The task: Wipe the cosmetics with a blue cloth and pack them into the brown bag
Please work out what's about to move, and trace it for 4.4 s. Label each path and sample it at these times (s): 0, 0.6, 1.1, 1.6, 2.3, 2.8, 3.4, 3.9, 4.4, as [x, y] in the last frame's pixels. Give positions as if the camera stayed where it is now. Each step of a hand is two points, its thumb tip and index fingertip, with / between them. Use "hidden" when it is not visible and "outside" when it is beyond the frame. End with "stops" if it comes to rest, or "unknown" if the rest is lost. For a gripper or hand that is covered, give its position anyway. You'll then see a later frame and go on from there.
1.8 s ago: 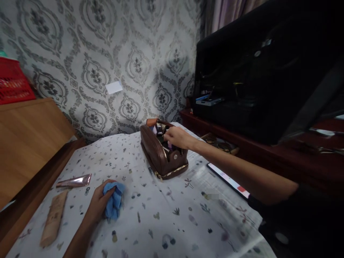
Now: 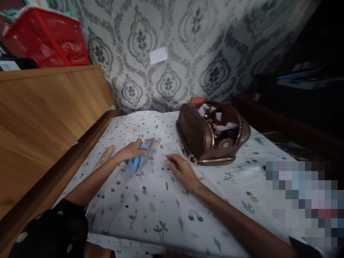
blue cloth: [136, 160] [163, 161] [164, 167] [161, 161] [165, 156] [156, 151] [161, 156] [155, 153] [159, 156]
shiny rose-gold cosmetic tube: [147, 146] [176, 165] [175, 166] [170, 166] [165, 157] [159, 156] [160, 157] stops
left hand: [147, 151]/[145, 148] [162, 156]/[163, 150] [164, 162]/[167, 160] [162, 171]/[166, 157] [165, 165]/[167, 153] [157, 155]/[158, 151] [164, 162]/[163, 153] [157, 158]/[153, 154] [160, 159]/[158, 155]
right hand: [168, 161]/[164, 158] [165, 169]/[166, 153] [165, 171]/[167, 149] [169, 176]/[168, 160] [168, 165]/[169, 159] [168, 164]/[168, 155] [166, 166]/[168, 156] [171, 158]/[171, 152] [169, 164]/[168, 155]

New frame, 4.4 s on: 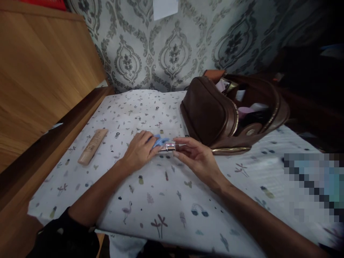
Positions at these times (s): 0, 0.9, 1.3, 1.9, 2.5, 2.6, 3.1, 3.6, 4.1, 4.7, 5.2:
blue cloth: [160, 142] [156, 150] [159, 150] [161, 158] [154, 160] [153, 159] [150, 156] [151, 161] [154, 155] [169, 170] [191, 122]
shiny rose-gold cosmetic tube: [164, 147] [162, 151] [171, 149] [179, 167] [170, 159] [169, 157] [169, 154] [181, 175] [173, 171] [184, 149] [219, 135]
left hand: [161, 146]/[159, 141] [158, 140]/[154, 147] [162, 139]/[162, 148] [170, 148]/[167, 140] [165, 145]/[158, 151] [161, 141]/[159, 149] [161, 145]/[160, 143] [161, 150]/[165, 145] [161, 140]/[162, 136] [185, 162]/[180, 154] [175, 121]/[200, 119]
right hand: [173, 153]/[172, 141] [169, 159]/[169, 141] [178, 150]/[171, 155] [174, 144]/[165, 162] [163, 169]/[169, 166] [166, 167]/[167, 157] [166, 163]/[174, 158] [173, 156]/[166, 167] [174, 156]/[166, 155] [194, 144]/[182, 137] [253, 158]/[248, 143]

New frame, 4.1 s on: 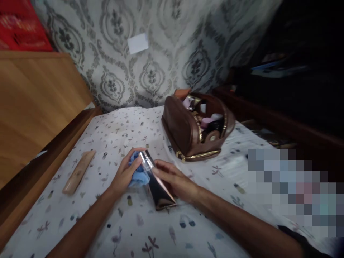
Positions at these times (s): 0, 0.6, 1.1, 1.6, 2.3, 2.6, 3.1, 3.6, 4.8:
blue cloth: [138, 171] [153, 183] [165, 136] [193, 107] [172, 118] [169, 119] [167, 120] [171, 120] [170, 111]
shiny rose-gold cosmetic tube: [156, 183] [162, 161] [185, 145] [268, 99] [219, 102] [212, 108] [201, 114] [199, 117] [201, 117]
left hand: [142, 155]/[145, 151] [166, 173]/[162, 166] [151, 137]/[171, 133] [191, 101]/[196, 102] [186, 114]/[192, 125] [182, 114]/[193, 126] [181, 114]/[190, 124] [182, 109]/[185, 112] [169, 100]/[179, 96]
right hand: [152, 169]/[149, 168] [165, 156]/[159, 151] [206, 162]/[202, 150] [313, 107]/[281, 118] [234, 105]/[229, 112] [220, 109]/[223, 116] [205, 120]/[207, 121] [209, 124]/[205, 123] [216, 127]/[208, 126]

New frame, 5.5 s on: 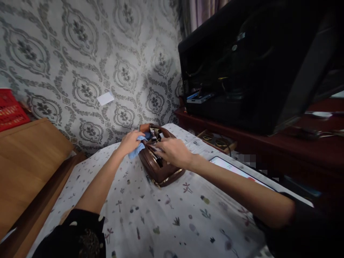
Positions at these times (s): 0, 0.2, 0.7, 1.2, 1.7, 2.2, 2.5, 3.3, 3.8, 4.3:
blue cloth: [137, 148] [138, 147] [148, 138] [135, 151] [141, 159] [146, 167] [112, 201] [106, 212] [125, 213] [101, 206]
beige cosmetic tube: [67, 214] [67, 214] [67, 214] [67, 214] [67, 214] [67, 214] [67, 214] [108, 217] [98, 214] [106, 215]
left hand: [138, 140]/[146, 136] [140, 139]/[146, 137] [147, 137]/[152, 137] [133, 142]/[135, 135] [138, 153]/[138, 143] [141, 158]/[142, 148] [105, 188]/[110, 177] [105, 201]/[109, 194] [124, 213]/[129, 203] [98, 198]/[101, 201]
right hand: [156, 151]/[156, 150] [154, 151]/[153, 151] [156, 148]/[154, 148] [154, 149]/[154, 149] [153, 145]/[152, 146] [149, 142]/[144, 141] [138, 161]/[132, 157] [113, 230]/[114, 207] [129, 218]/[127, 211] [131, 217]/[125, 210]

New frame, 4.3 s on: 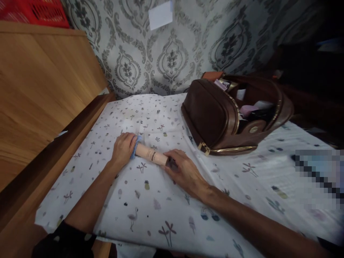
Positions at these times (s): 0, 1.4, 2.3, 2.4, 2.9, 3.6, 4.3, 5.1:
blue cloth: [137, 144] [160, 155] [152, 156] [151, 158] [154, 159] [151, 160] [141, 155] [138, 152]
beige cosmetic tube: [149, 153] [165, 150] [161, 154] [161, 155] [161, 152] [162, 155] [157, 162] [160, 159]
left hand: [135, 136]/[136, 140] [163, 160]/[164, 145] [160, 158]/[156, 149] [161, 162]/[157, 151] [162, 165]/[155, 151] [157, 162]/[150, 155] [141, 141]/[142, 131] [145, 139]/[142, 149]
right hand: [167, 165]/[162, 157] [164, 158]/[164, 149] [163, 163]/[163, 150] [163, 163]/[163, 151] [162, 160]/[165, 153] [164, 167]/[159, 151] [157, 183]/[158, 172] [164, 173]/[161, 155]

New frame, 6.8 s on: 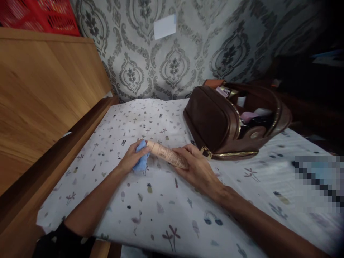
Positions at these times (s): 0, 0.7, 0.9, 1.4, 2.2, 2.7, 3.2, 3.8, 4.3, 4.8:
blue cloth: [141, 157] [139, 157] [139, 155] [137, 155] [136, 156] [140, 155] [139, 156] [138, 157] [135, 156] [167, 175]
beige cosmetic tube: [167, 155] [172, 165] [168, 163] [171, 160] [168, 165] [166, 166] [163, 164] [164, 173] [163, 174] [174, 157]
left hand: [150, 146]/[151, 146] [146, 145]/[151, 143] [146, 143]/[149, 145] [145, 143]/[150, 141] [144, 144]/[148, 142] [146, 140]/[147, 145] [145, 142]/[146, 149] [145, 143]/[144, 146] [145, 136]/[139, 147] [182, 154]/[173, 145]
right hand: [175, 162]/[170, 152] [173, 153]/[172, 163] [167, 173]/[167, 163] [173, 164]/[167, 161] [172, 163]/[164, 160] [167, 174]/[165, 163] [167, 177]/[164, 165] [172, 169]/[161, 178] [183, 185]/[164, 181] [194, 162]/[172, 160]

